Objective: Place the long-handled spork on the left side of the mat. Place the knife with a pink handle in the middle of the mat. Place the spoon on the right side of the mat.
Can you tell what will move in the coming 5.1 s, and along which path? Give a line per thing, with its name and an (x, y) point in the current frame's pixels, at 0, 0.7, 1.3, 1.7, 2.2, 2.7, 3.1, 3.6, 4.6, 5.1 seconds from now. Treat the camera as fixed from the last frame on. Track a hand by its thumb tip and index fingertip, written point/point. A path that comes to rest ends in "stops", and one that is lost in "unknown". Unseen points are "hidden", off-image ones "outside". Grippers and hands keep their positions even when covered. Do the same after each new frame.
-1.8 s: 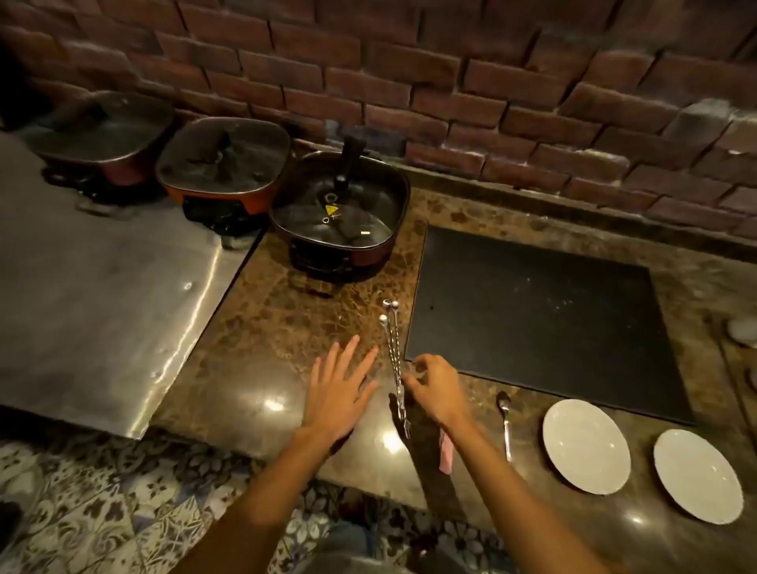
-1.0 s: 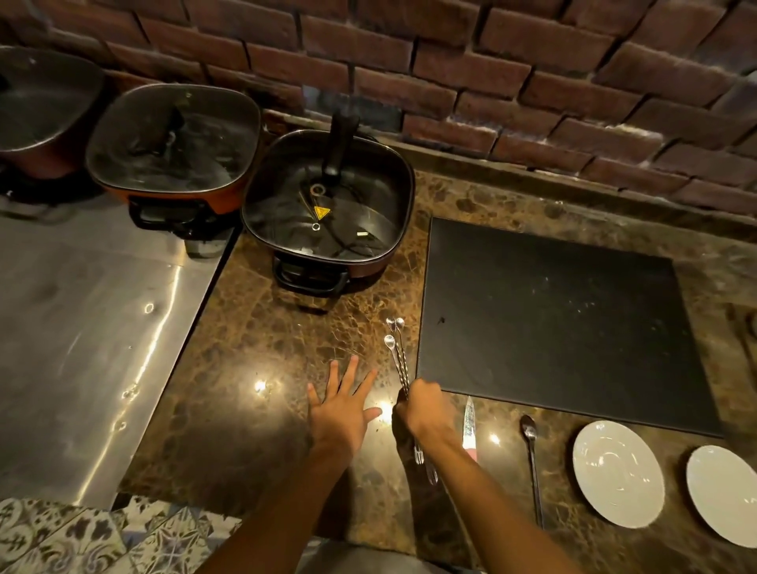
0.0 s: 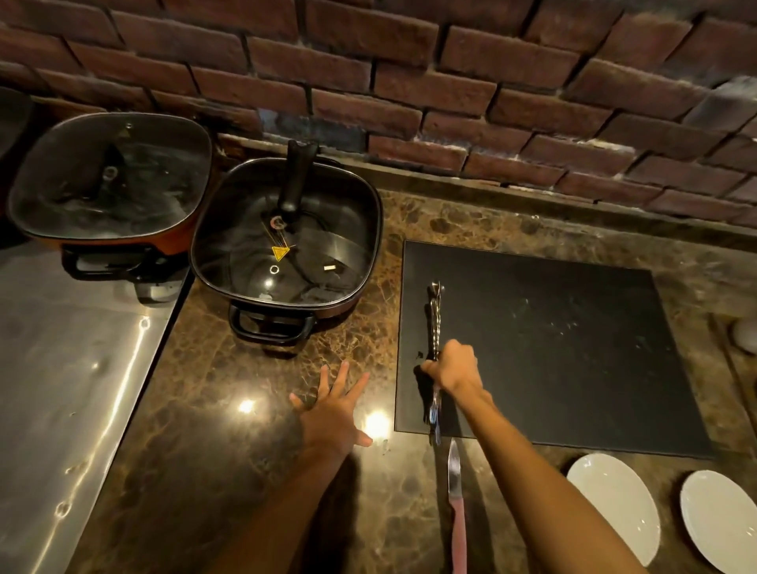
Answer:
knife with a pink handle: (457, 503) (457, 503) (453, 505) (477, 473) (498, 365) (492, 359) stops
metal spoon: (529, 518) (529, 518) (529, 518) (529, 518) (529, 518) (529, 518) (529, 518) (534, 540) (594, 383) (557, 364)
left hand: (374, 441)/(365, 369) (375, 442)/(367, 366) (384, 457)/(375, 407) (401, 466)/(377, 414) (418, 460)/(382, 407) (418, 455)/(382, 405) (421, 458)/(381, 407) (434, 511)/(386, 454) (531, 492)/(487, 460) (532, 488)/(482, 449)
right hand: (421, 365)/(435, 365) (443, 381)/(449, 396) (449, 523)/(459, 522) (470, 492)/(482, 498) (491, 376)/(503, 381) (489, 368)/(501, 369) (513, 446)/(517, 446) (514, 524)/(525, 529) (583, 379)/(596, 383) (551, 361)/(559, 359)

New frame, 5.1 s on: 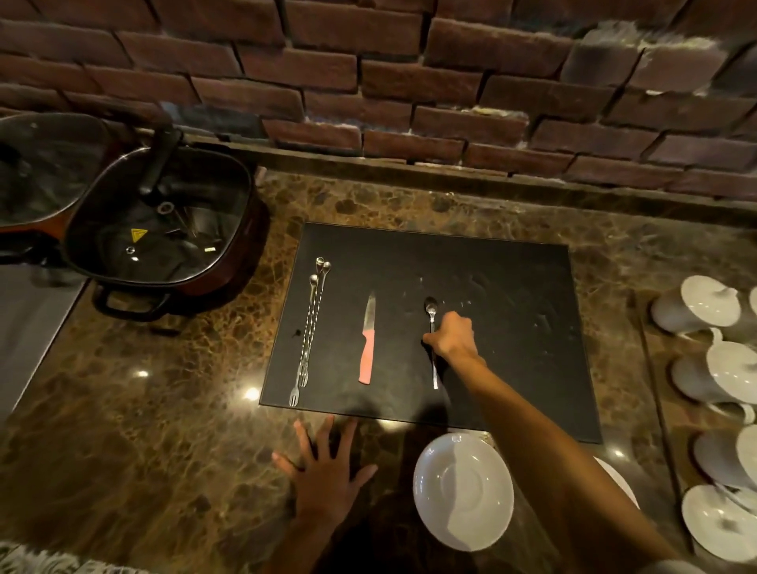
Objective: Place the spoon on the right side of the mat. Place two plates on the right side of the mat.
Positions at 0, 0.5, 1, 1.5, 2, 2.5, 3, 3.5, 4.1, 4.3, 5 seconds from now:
small white plate: (462, 491) (462, 491) (461, 493) (484, 408) (514, 314) stops
small white plate: (615, 485) (615, 485) (615, 485) (615, 485) (615, 485) (615, 485) (591, 510) (548, 433) (504, 389) stops
left hand: (376, 462)/(352, 426) (375, 465)/(349, 417) (387, 494)/(360, 441) (421, 477)/(394, 430) (434, 461)/(395, 422) (434, 458)/(396, 419) (433, 460)/(396, 422) (436, 456)/(402, 422) (436, 458)/(403, 422) (437, 459)/(404, 422) (372, 449)/(366, 419)
right hand: (425, 338)/(438, 337) (450, 364)/(460, 376) (485, 453)/(485, 454) (522, 426)/(525, 434) (529, 352)/(539, 339) (548, 367)/(544, 367) (599, 470)/(592, 466) (589, 430)/(582, 429) (544, 398)/(543, 400) (549, 397)/(546, 397) (483, 406)/(489, 391)

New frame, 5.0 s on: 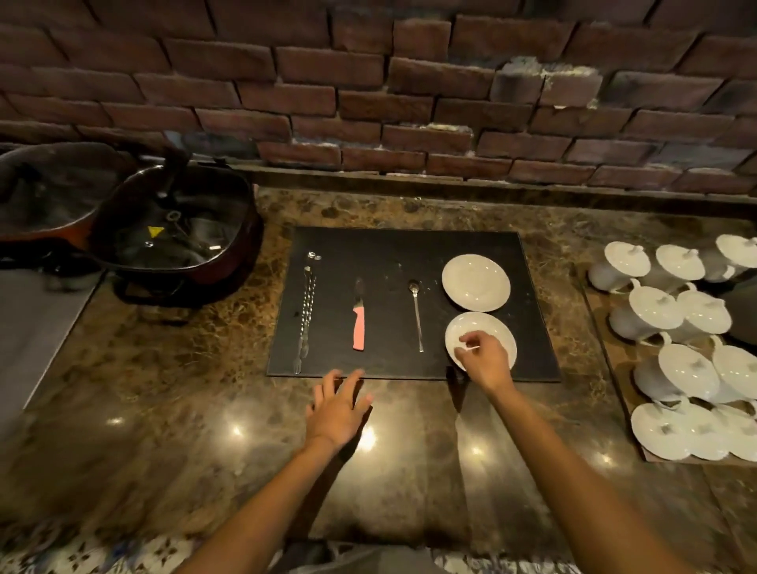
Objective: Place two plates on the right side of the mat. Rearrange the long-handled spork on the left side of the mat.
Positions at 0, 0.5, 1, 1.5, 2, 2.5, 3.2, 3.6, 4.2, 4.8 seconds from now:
bunch of long-handled metal sporks: (306, 311) (306, 311) (307, 312) (310, 316) (307, 327) (254, 377) (249, 415) stops
knife with a pink handle: (358, 312) (358, 312) (358, 312) (358, 312) (358, 312) (358, 312) (358, 312) (358, 312) (352, 316) (315, 397)
left hand: (370, 393)/(363, 373) (232, 357)/(226, 335) (215, 334)/(206, 308) (217, 333)/(208, 308) (218, 332)/(207, 305) (219, 339)/(208, 311) (224, 401)/(205, 362) (229, 403)/(208, 364) stops
right hand: (460, 350)/(465, 340) (320, 344)/(323, 338) (300, 307)/(309, 307) (299, 309)/(310, 306) (293, 324)/(303, 328) (238, 375)/(252, 375) (245, 407)/(252, 411) (262, 394)/(266, 397) (347, 336)/(360, 337) (317, 427)/(325, 428)

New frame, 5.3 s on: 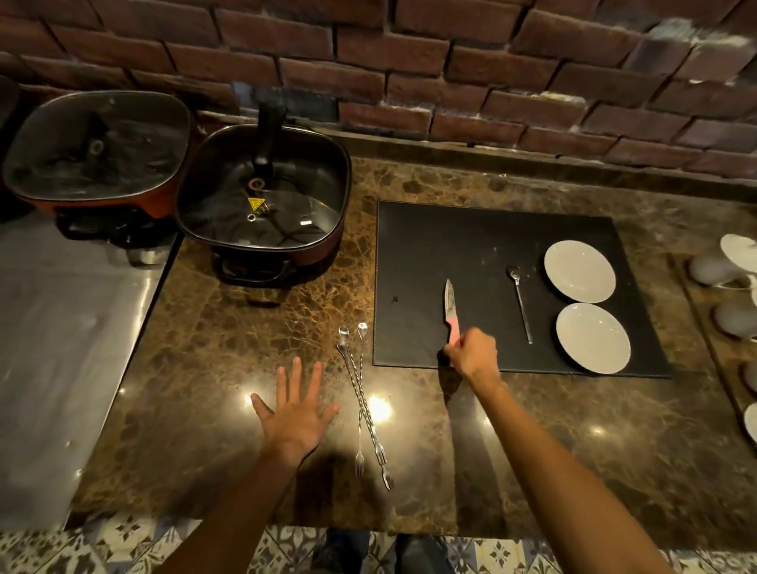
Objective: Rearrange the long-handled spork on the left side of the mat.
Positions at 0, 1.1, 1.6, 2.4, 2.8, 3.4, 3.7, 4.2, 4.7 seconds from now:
bunch of long-handled metal sporks: (361, 400) (370, 400) (396, 321) hidden hidden hidden hidden hidden hidden
long-handled metal spork: hidden hidden hidden (397, 314) (397, 314) (396, 314) (394, 314) (394, 316) (411, 304)
knife with a pink handle: (453, 325) (440, 275) stops
left hand: (337, 401)/(314, 362) (342, 398)/(318, 348) (340, 359)/(326, 321) (348, 355)/(333, 309) stops
right hand: (448, 349)/(459, 356) (366, 394)/(362, 387) (384, 318)/(399, 320) (418, 292)/(420, 302) (429, 297)/(433, 304) (392, 308)/(400, 316) (387, 311)/(393, 314) (384, 321)/(395, 323) (402, 305)/(410, 313)

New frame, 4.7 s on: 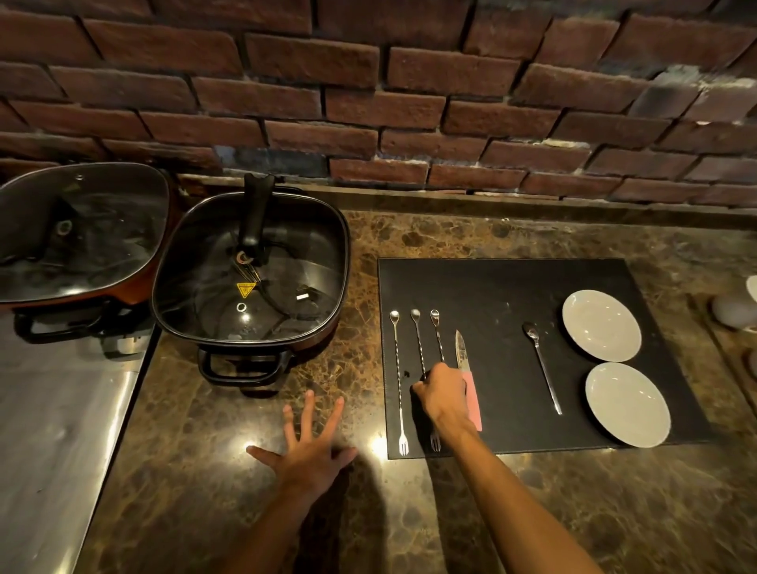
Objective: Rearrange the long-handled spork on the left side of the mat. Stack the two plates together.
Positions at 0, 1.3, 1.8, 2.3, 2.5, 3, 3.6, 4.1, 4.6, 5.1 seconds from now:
knife with a pink handle: (468, 379) (468, 379) (468, 379) (471, 382) (475, 382) (484, 380) stops
metal spoon: (543, 367) (543, 367) (543, 367) (543, 367) (543, 367) (543, 367) (546, 369) (541, 367) (531, 371) (525, 368)
left hand: (361, 448)/(338, 396) (360, 447)/(339, 398) (363, 449)/(340, 399) (364, 449)/(339, 399) (361, 448)/(339, 398) (356, 441)/(340, 397) (376, 414)/(372, 386) stops
right hand: (416, 385)/(425, 393) (420, 387)/(424, 397) (404, 396)/(405, 397) (466, 389)/(479, 385) (469, 392)/(479, 400) (475, 386)/(487, 387) (533, 397)/(542, 399) (544, 381)/(554, 378) (536, 389)/(547, 400) (533, 383)/(538, 385)

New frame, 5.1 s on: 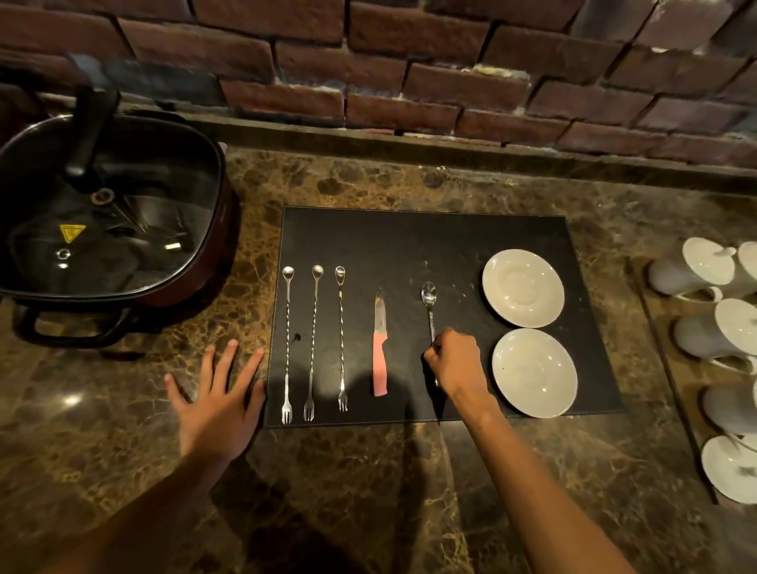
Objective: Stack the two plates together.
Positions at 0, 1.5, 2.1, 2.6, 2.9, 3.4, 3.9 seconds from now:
small white plate: (523, 288) (523, 288) (523, 288) (522, 293) (521, 296) (528, 329) (530, 336)
small white plate: (535, 373) (537, 375) (536, 352) (524, 289) (521, 286) (528, 321) (530, 331)
left hand: (255, 386)/(255, 352) (507, 380)/(481, 360) (498, 349)/(501, 339) (487, 291)/(484, 277) (482, 283)/(467, 267) (488, 316)/(488, 315) (490, 312)/(480, 304)
right hand: (435, 349)/(441, 351) (575, 371)/(586, 367) (568, 348)/(567, 352) (557, 288)/(559, 292) (555, 282)/(560, 282) (564, 316)/(556, 320) (579, 309)/(578, 310)

